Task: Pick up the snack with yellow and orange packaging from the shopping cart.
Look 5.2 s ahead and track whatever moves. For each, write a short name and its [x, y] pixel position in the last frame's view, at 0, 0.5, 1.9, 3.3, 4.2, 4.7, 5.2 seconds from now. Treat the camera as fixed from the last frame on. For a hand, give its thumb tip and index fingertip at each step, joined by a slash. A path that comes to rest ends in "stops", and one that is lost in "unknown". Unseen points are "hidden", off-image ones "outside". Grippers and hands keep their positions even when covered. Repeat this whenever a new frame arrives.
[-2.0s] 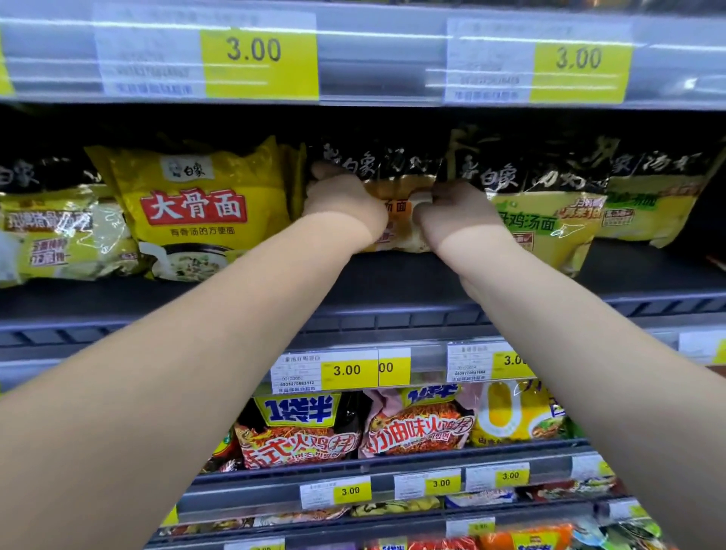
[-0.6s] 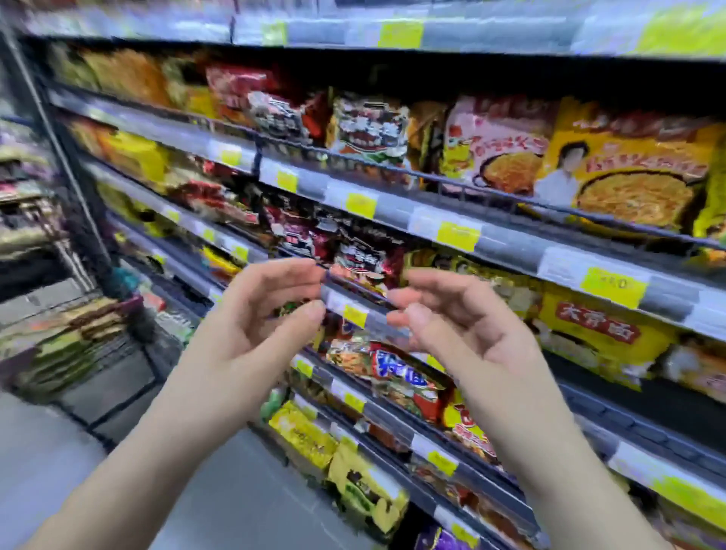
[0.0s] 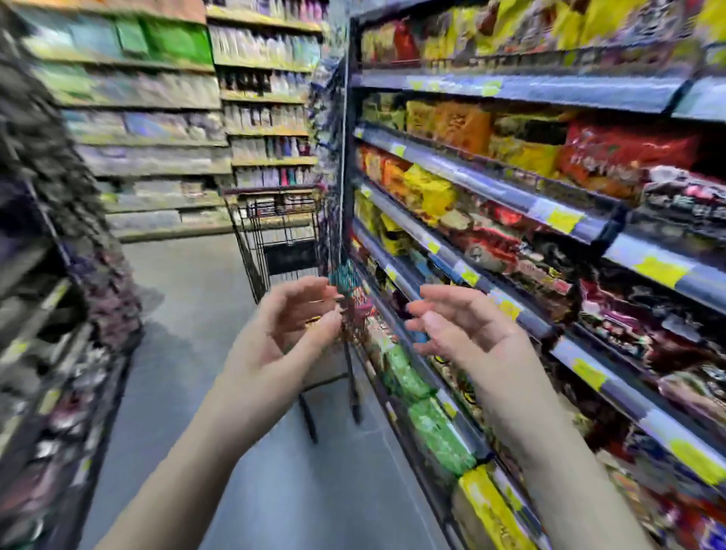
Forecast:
light green Crispy Commander snack packet: hidden [278, 299] [278, 299] [280, 297] [275, 274] [271, 253] [269, 191]
red-orange Dayuzhu noodle packet: hidden [303, 295] [303, 295] [306, 295] [303, 281] [305, 257] [307, 193]
left hand: [339, 316]/[332, 290] [292, 221]/[286, 214] [271, 229]/[266, 230] [280, 298]/[272, 304] [274, 276]/[269, 276] [269, 257]/[266, 257] [266, 194]/[262, 194]
right hand: [430, 325]/[422, 297] [353, 215]/[348, 208] [302, 212]/[303, 213] [309, 293]/[317, 295] [310, 278]/[309, 276] [311, 255]/[312, 255] [316, 189]/[314, 190]

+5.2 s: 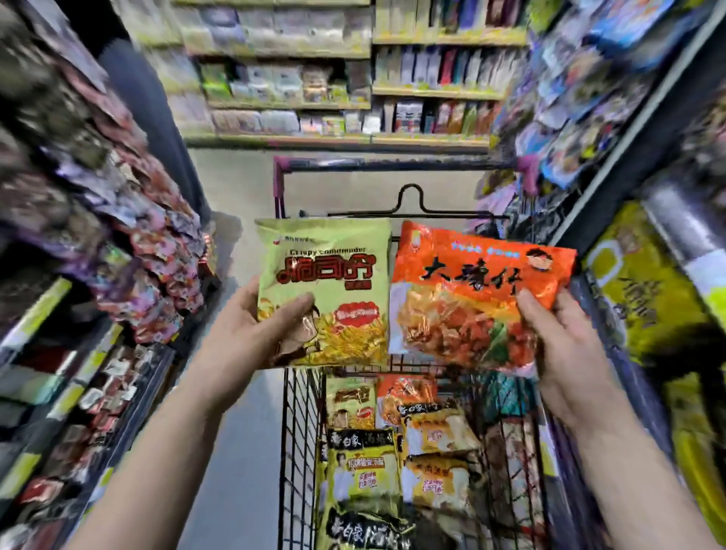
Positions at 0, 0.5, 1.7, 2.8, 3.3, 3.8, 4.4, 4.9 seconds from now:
light green Crispy Commander snack packet: [323, 293] [263, 306] hidden hidden hidden hidden hidden hidden
red-orange Dayuzhu noodle packet: [476, 298] [725, 424] hidden hidden hidden hidden hidden hidden
left hand: [313, 298]/[307, 283] [232, 315]/[249, 272] unknown
right hand: [520, 290]/[508, 271] outside unknown

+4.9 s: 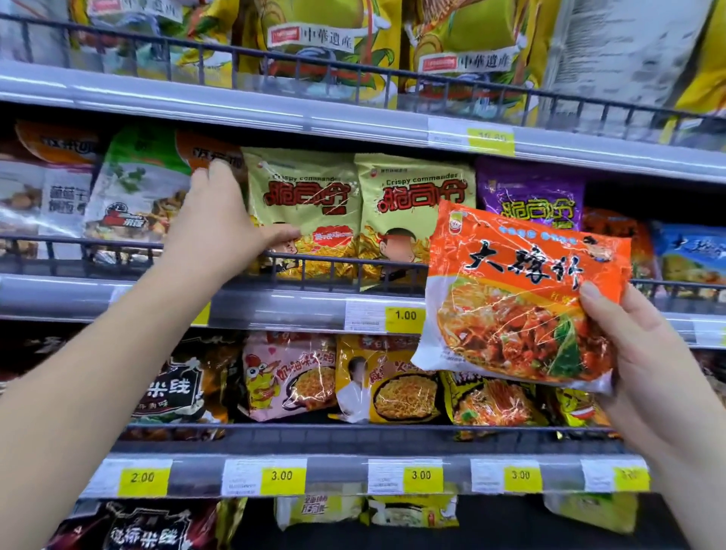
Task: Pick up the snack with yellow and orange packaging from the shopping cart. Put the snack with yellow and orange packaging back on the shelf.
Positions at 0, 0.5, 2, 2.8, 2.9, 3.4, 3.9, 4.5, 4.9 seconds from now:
red-orange Dayuzhu noodle packet: [524, 295] [593, 316] [641, 246] [676, 254] [676, 254] hidden hidden hidden hidden
left hand: [302, 230]/[230, 182] [383, 238]/[373, 243] [625, 258]/[588, 217] [686, 263]/[661, 239] [685, 269]/[661, 245] [368, 438]/[315, 376] unknown
right hand: [583, 293]/[560, 270] [669, 314]/[641, 293] [657, 244]/[652, 232] [688, 263]/[690, 233] [681, 272]/[676, 243] [420, 436]/[380, 358] unknown

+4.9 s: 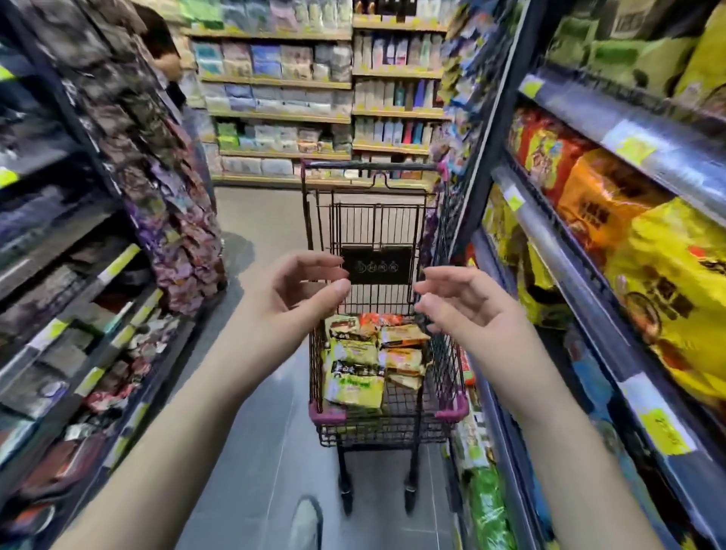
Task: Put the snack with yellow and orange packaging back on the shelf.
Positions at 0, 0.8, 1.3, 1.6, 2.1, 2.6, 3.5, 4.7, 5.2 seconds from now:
yellow and black pork bone noodle packet: [352, 349] [352, 349] [352, 349] [352, 349] [356, 350] [354, 334] [346, 266] [462, 196] outside
orange and black mutton noodle packet: [402, 333] [402, 333] [402, 333] [402, 333] [399, 334] [399, 334] [405, 281] [596, 305] hidden
left hand: [341, 287]/[339, 265] [345, 256]/[342, 252] [359, 320]/[343, 317] [350, 345]/[328, 331] [361, 339]/[335, 344] [357, 327]/[339, 327] [343, 261]/[337, 267] [437, 176]/[457, 191] outside
right hand: [428, 302]/[424, 275] [387, 240]/[389, 238] [395, 294]/[399, 294] [397, 320]/[407, 318] [397, 333]/[419, 335] [399, 337]/[419, 339] [410, 274]/[419, 287] [603, 344]/[640, 339] unknown

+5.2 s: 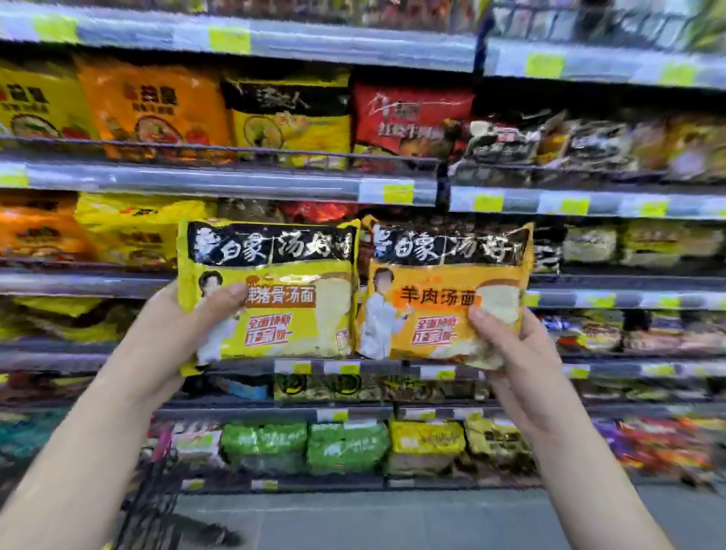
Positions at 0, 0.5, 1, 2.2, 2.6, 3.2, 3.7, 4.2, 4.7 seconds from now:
yellow and black pork bone noodle packet: [270, 293] [522, 278] [604, 259] [596, 245] [568, 238] [586, 241] [580, 241] stops
orange and black mutton noodle packet: [445, 291] outside outside outside outside outside outside outside outside
left hand: [243, 291]/[247, 284] [525, 280]/[504, 277] [630, 251]/[583, 251] [618, 248]/[616, 244] [587, 239]/[571, 231] [630, 257]/[604, 241] outside/[721, 254] outside [709, 241]/[687, 236]
right hand: [469, 315]/[465, 296] outside outside outside outside outside outside outside outside

